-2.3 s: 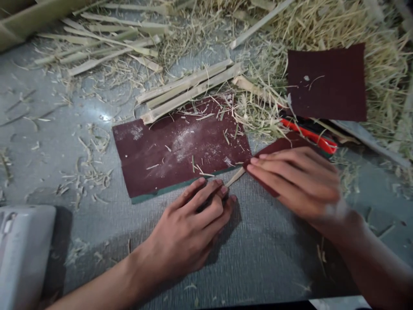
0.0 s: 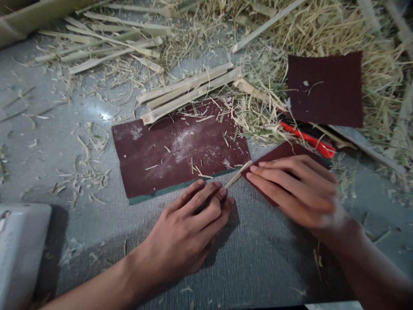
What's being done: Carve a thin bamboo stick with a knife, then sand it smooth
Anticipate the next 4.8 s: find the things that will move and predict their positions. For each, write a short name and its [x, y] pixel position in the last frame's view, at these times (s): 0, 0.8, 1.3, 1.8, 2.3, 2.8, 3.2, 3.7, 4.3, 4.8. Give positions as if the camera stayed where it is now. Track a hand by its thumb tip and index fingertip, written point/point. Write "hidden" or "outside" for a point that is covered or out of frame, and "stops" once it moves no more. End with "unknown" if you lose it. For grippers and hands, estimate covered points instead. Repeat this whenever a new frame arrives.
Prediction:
small folded maroon sandpaper: [281, 170] [268, 182] [268, 181] [275, 174] [277, 169] [279, 168] [273, 176] [277, 173] [274, 181] [280, 173]

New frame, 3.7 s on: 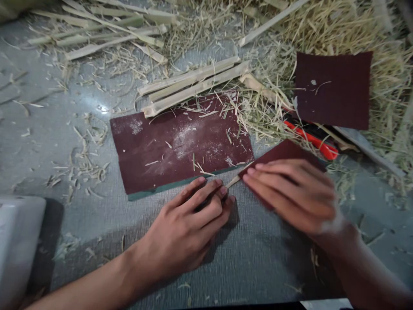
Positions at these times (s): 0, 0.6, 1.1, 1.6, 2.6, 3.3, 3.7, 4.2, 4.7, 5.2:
small folded maroon sandpaper: [280, 171] [277, 180] [284, 172] [284, 169] [284, 167] [281, 172] [273, 179] [278, 172] [286, 170] [285, 172]
right hand: [253, 192]/[242, 185] [258, 188]/[247, 181] [253, 190]/[241, 184] [254, 186]/[242, 180] [252, 187]/[240, 180] [258, 191]/[241, 182] [257, 196]/[239, 186] [257, 194]/[240, 184] [263, 192]/[245, 180] [263, 193]/[244, 180]

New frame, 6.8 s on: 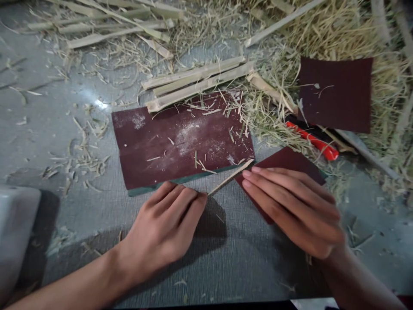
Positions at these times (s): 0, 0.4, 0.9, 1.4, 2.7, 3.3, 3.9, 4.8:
thin carved bamboo stick: [219, 186] [219, 185] [234, 198] [237, 201] [240, 204] [233, 196] [237, 199] [231, 193]
small folded maroon sandpaper: [279, 181] [281, 185] [266, 187] stops
left hand: [200, 205]/[205, 204] [199, 203]/[201, 205] [203, 224]/[208, 221] [207, 229]/[211, 226] [213, 241]/[215, 233] [201, 227]/[206, 223] [202, 233]/[207, 225] [199, 221]/[206, 222]
right hand: [261, 193]/[245, 183] [259, 202]/[243, 187] [266, 198]/[259, 194] [267, 199]/[270, 196] [269, 200]/[274, 202] [275, 206]/[276, 204] [270, 196]/[271, 191] [311, 189]/[303, 188]

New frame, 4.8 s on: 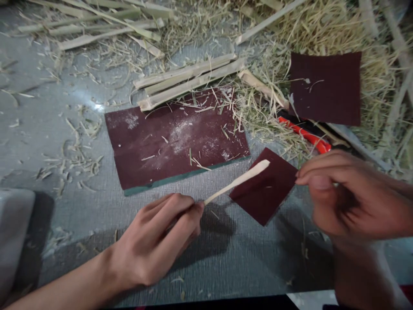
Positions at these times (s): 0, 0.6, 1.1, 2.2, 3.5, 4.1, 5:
thin carved bamboo stick: [225, 189] [207, 173] [215, 186] [217, 183] [213, 186] [220, 186] [214, 192]
small folded maroon sandpaper: [265, 186] [264, 187] [300, 177] [269, 171] [257, 178] [281, 164] [254, 184]
left hand: [193, 217]/[199, 219] [188, 191]/[193, 196] [198, 208]/[203, 210] [202, 201]/[203, 205] [204, 204]/[203, 207] [200, 203]/[210, 187] [209, 206]/[207, 205]
right hand: [301, 182]/[293, 181] [281, 185]/[252, 170] [288, 191]/[270, 174] [260, 192]/[238, 182] [250, 185]/[235, 174] [274, 173]/[255, 155] [260, 205]/[233, 190]

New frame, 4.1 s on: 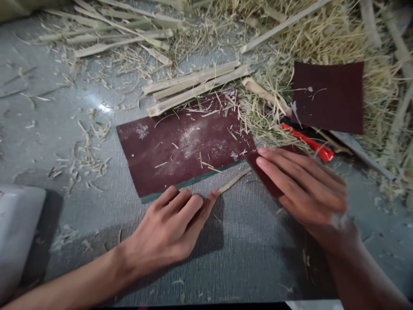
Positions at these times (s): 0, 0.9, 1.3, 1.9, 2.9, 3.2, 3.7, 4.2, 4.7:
thin carved bamboo stick: [223, 189] [217, 195] [224, 189] [225, 193] [231, 182] [224, 188] stops
small folded maroon sandpaper: [284, 171] [257, 189] [274, 180] [267, 187] [304, 177] [263, 187] [265, 180] [275, 175] [276, 176]
left hand: [203, 206]/[214, 191] [212, 209]/[210, 208] [210, 210]/[210, 207] [209, 218]/[224, 208] [205, 228]/[221, 205] [206, 228]/[219, 206] [208, 226]/[222, 206] [210, 223]/[219, 208] [211, 222]/[217, 207]
right hand: [276, 179]/[259, 161] [262, 210]/[236, 194] [261, 207]/[237, 190] [264, 210]/[241, 191] [287, 193]/[269, 171] [264, 209]/[237, 188] [258, 196]/[238, 180] [256, 199]/[238, 181] [255, 206]/[237, 188]

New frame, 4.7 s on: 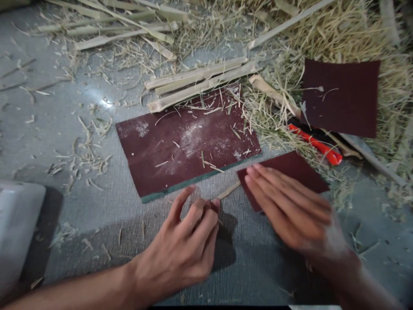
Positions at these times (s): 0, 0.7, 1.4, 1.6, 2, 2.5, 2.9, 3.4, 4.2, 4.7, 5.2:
thin carved bamboo stick: [228, 190] [223, 197] [227, 191] [230, 184] [223, 189] [226, 186] [219, 193] [224, 190] [230, 189] [215, 198] [230, 190]
small folded maroon sandpaper: [282, 179] [267, 190] [265, 197] [282, 193] [260, 188] [274, 175] [258, 190] [268, 182] [286, 178] [258, 200] [289, 190]
right hand: [259, 209]/[240, 189] [266, 216]/[240, 196] [268, 221]/[242, 198] [271, 212]/[248, 190] [250, 214]/[229, 194] [256, 204]/[236, 188] [260, 206]/[237, 189] [260, 202]/[240, 185] [265, 199]/[245, 180] [258, 226]/[231, 201] [268, 211]/[247, 188]

